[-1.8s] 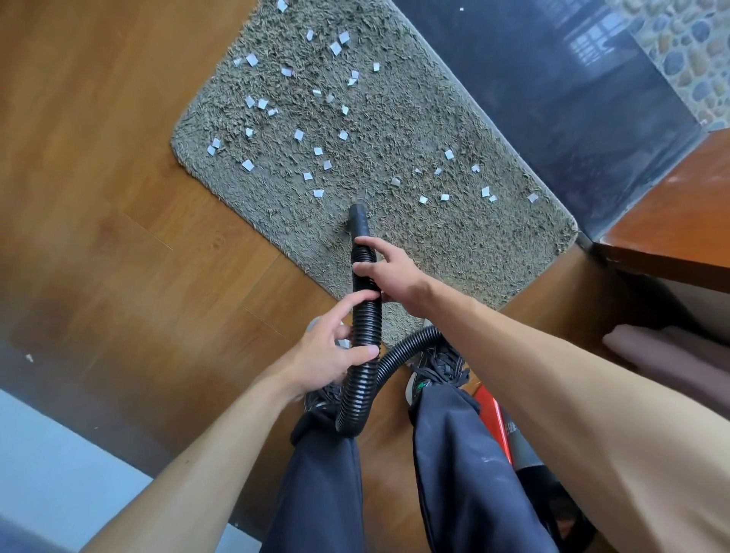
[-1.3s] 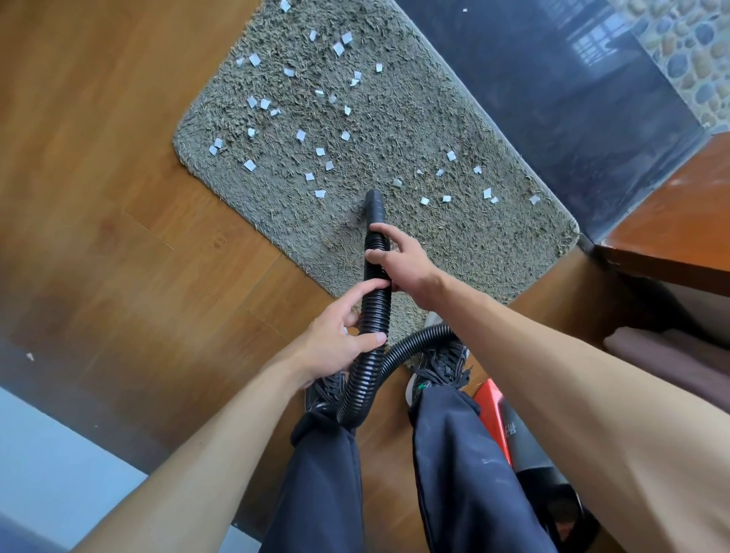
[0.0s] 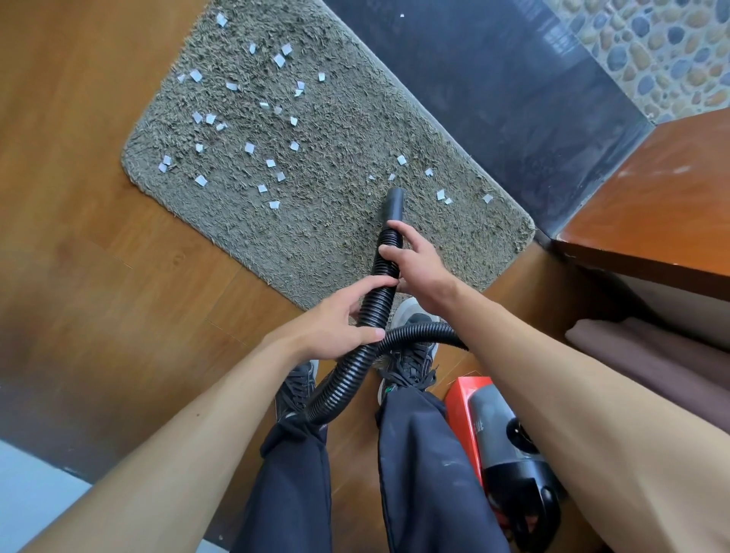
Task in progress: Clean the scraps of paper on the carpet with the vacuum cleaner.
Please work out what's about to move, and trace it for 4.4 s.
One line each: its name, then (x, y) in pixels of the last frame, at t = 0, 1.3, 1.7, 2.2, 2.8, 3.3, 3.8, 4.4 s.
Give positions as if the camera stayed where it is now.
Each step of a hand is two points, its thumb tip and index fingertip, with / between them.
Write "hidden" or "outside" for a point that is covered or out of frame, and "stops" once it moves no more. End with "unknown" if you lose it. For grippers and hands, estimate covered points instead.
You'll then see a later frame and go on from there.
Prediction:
black ribbed vacuum hose with nozzle: (375, 308) (375, 304) (383, 280) (403, 285) (399, 307) (412, 308) (430, 304) (461, 294)
left hand: (383, 330)/(401, 280) (384, 330)/(400, 279) (395, 298)/(411, 249) (414, 303)/(433, 256) (408, 329)/(432, 282) (420, 326)/(447, 284) (440, 325)/(470, 282) (480, 306)/(506, 271)
right hand: (383, 250)/(384, 223) (380, 248)/(382, 218) (390, 221)/(393, 193) (417, 229)/(421, 201) (414, 252)/(417, 225) (430, 255)/(434, 227) (450, 252)/(457, 226) (484, 246)/(489, 222)

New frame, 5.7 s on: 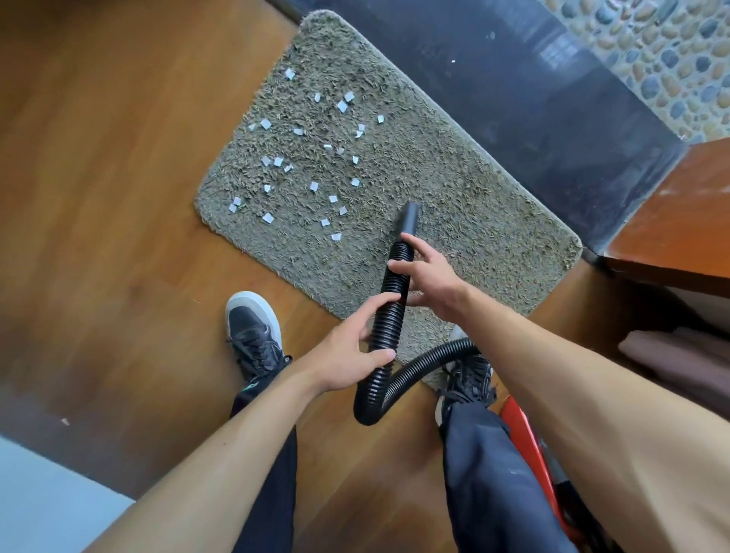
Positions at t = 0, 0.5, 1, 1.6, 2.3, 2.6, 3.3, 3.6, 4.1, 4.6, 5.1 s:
black ribbed vacuum hose with nozzle: (387, 325) (354, 351) (334, 364) (323, 356) (331, 333) (315, 323) (336, 303) (332, 314) (305, 311) (281, 335) (255, 337)
left hand: (392, 349)/(403, 295) (366, 375)/(373, 319) (343, 392)/(343, 337) (331, 384)/(330, 329) (336, 357)/(340, 304) (321, 349)/(322, 293) (342, 325)/(344, 271) (337, 336)/(339, 280) (311, 333)/(308, 280) (288, 358)/(279, 304) (261, 361)/(249, 307)
right hand: (390, 267)/(399, 237) (351, 289)/(353, 258) (322, 309)/(324, 282) (312, 299)/(313, 269) (326, 274)/(329, 245) (308, 265)/(311, 233) (331, 242)/(338, 211) (327, 254)/(332, 223) (292, 254)/(296, 221) (264, 280)/(263, 249) (241, 281)/(242, 252)

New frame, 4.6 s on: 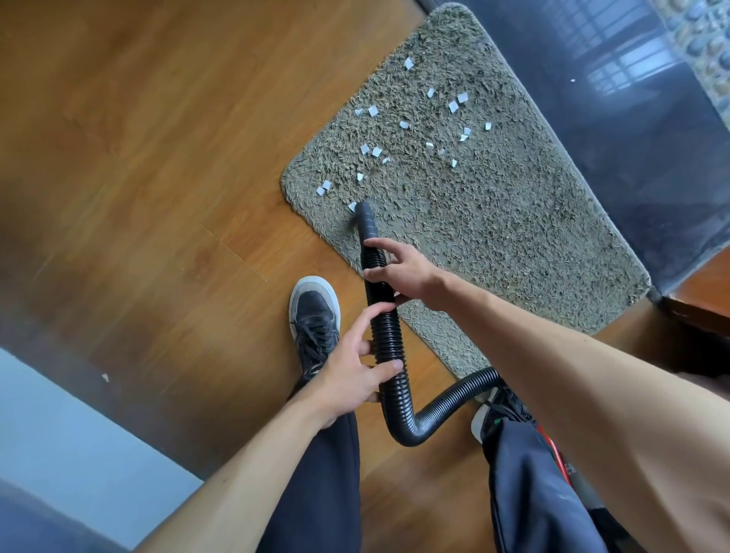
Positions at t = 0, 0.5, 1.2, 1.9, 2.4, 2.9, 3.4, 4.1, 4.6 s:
black ribbed vacuum hose with nozzle: (387, 334) (361, 332) (340, 316) (358, 304) (361, 288) (380, 283) (364, 302) (358, 308) (380, 292)
left hand: (402, 360)/(401, 304) (374, 359)/(371, 304) (351, 343)/(344, 286) (364, 332)/(367, 274) (368, 311)/(372, 253) (385, 307)/(395, 249) (371, 328)/(376, 271) (364, 334)/(369, 276) (387, 327)/(403, 255)
right hand: (369, 275)/(365, 241) (345, 272)/(343, 240) (320, 258)/(316, 225) (350, 242)/(353, 210) (353, 222)/(358, 191) (377, 218)/(383, 187) (353, 238)/(357, 205) (349, 244)/(354, 212) (386, 220)/(394, 190)

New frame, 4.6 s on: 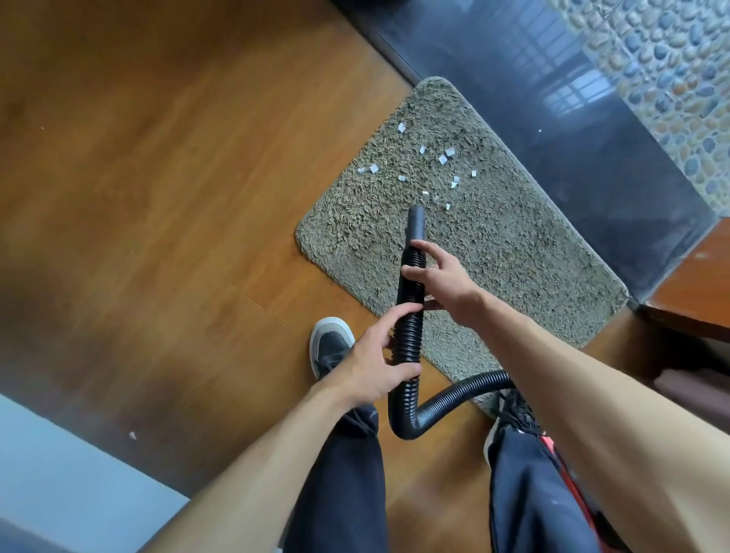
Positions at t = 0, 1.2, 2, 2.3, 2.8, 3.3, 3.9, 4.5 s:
black ribbed vacuum hose with nozzle: (407, 335) (448, 297) (428, 293) (416, 287) (400, 277) (389, 266) (411, 232) (424, 249)
left hand: (421, 367)/(427, 305) (464, 322)/(477, 272) (442, 316)/(453, 263) (429, 307)/(439, 254) (412, 298)/(415, 247) (401, 289)/(398, 236) (420, 251)/(427, 201) (434, 268)/(443, 220)
right hand: (404, 271)/(407, 243) (450, 245)/(452, 227) (424, 238)/(427, 214) (411, 231)/(413, 206) (387, 223)/(386, 196) (371, 213)/(371, 184) (401, 181)/(403, 153) (418, 199)/(421, 173)

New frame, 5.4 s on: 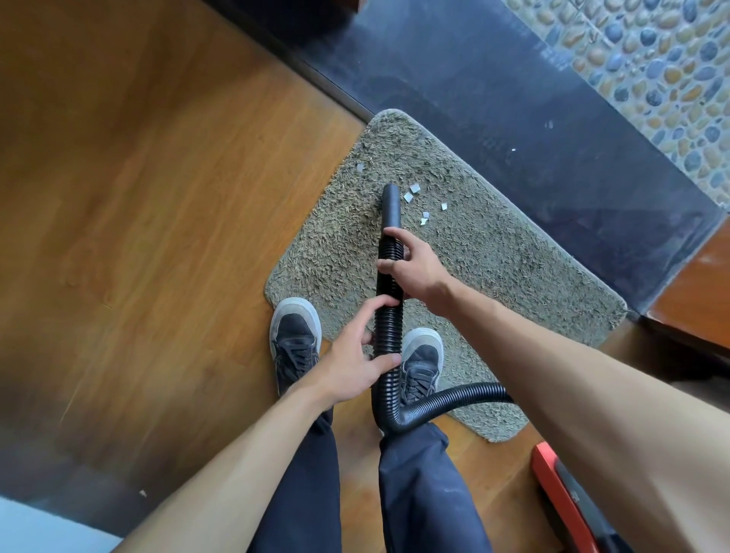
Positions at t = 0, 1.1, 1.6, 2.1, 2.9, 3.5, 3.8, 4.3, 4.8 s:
black ribbed vacuum hose with nozzle: (388, 327) (373, 318) (378, 306) (387, 327) (380, 301) (371, 298) (380, 316) (396, 323) (392, 313)
left hand: (397, 355)/(401, 304) (383, 345)/(383, 293) (388, 334)/(389, 283) (396, 356)/(404, 304) (387, 329)/(392, 276) (377, 326)/(382, 274) (386, 345)/(393, 293) (401, 351)/(414, 300) (395, 341)/(410, 290)
right hand: (380, 265)/(383, 231) (359, 257)/(358, 222) (363, 245)/(362, 210) (381, 266)/(386, 233) (372, 241)/(372, 207) (364, 235)/(366, 201) (374, 254)/(379, 222) (394, 260)/(404, 232) (392, 252)/(400, 221)

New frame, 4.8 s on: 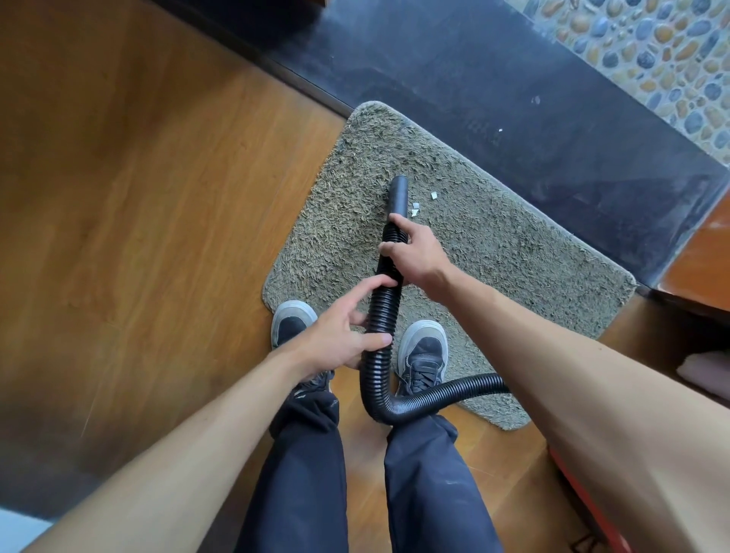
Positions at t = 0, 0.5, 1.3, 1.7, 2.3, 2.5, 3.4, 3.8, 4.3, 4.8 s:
black ribbed vacuum hose with nozzle: (383, 309) (407, 331) (403, 341) (390, 353) (368, 329) (391, 324) (339, 375) (400, 386) (439, 435) (481, 439)
left hand: (387, 337)/(399, 284) (417, 360)/(429, 307) (413, 371)/(423, 319) (404, 384)/(411, 328) (374, 356)/(377, 303) (396, 350)/(410, 299) (347, 409)/(352, 355) (408, 420)/(424, 371) (450, 471)/(475, 432) (496, 475)/(535, 452)
right hand: (379, 247)/(386, 214) (412, 271)/(424, 238) (404, 278)/(413, 246) (389, 287)/(397, 255) (357, 264)/(364, 229) (397, 262)/(407, 231) (330, 311)/(340, 274) (413, 328)/(427, 298) (457, 376)/(468, 347) (501, 383)/(514, 359)

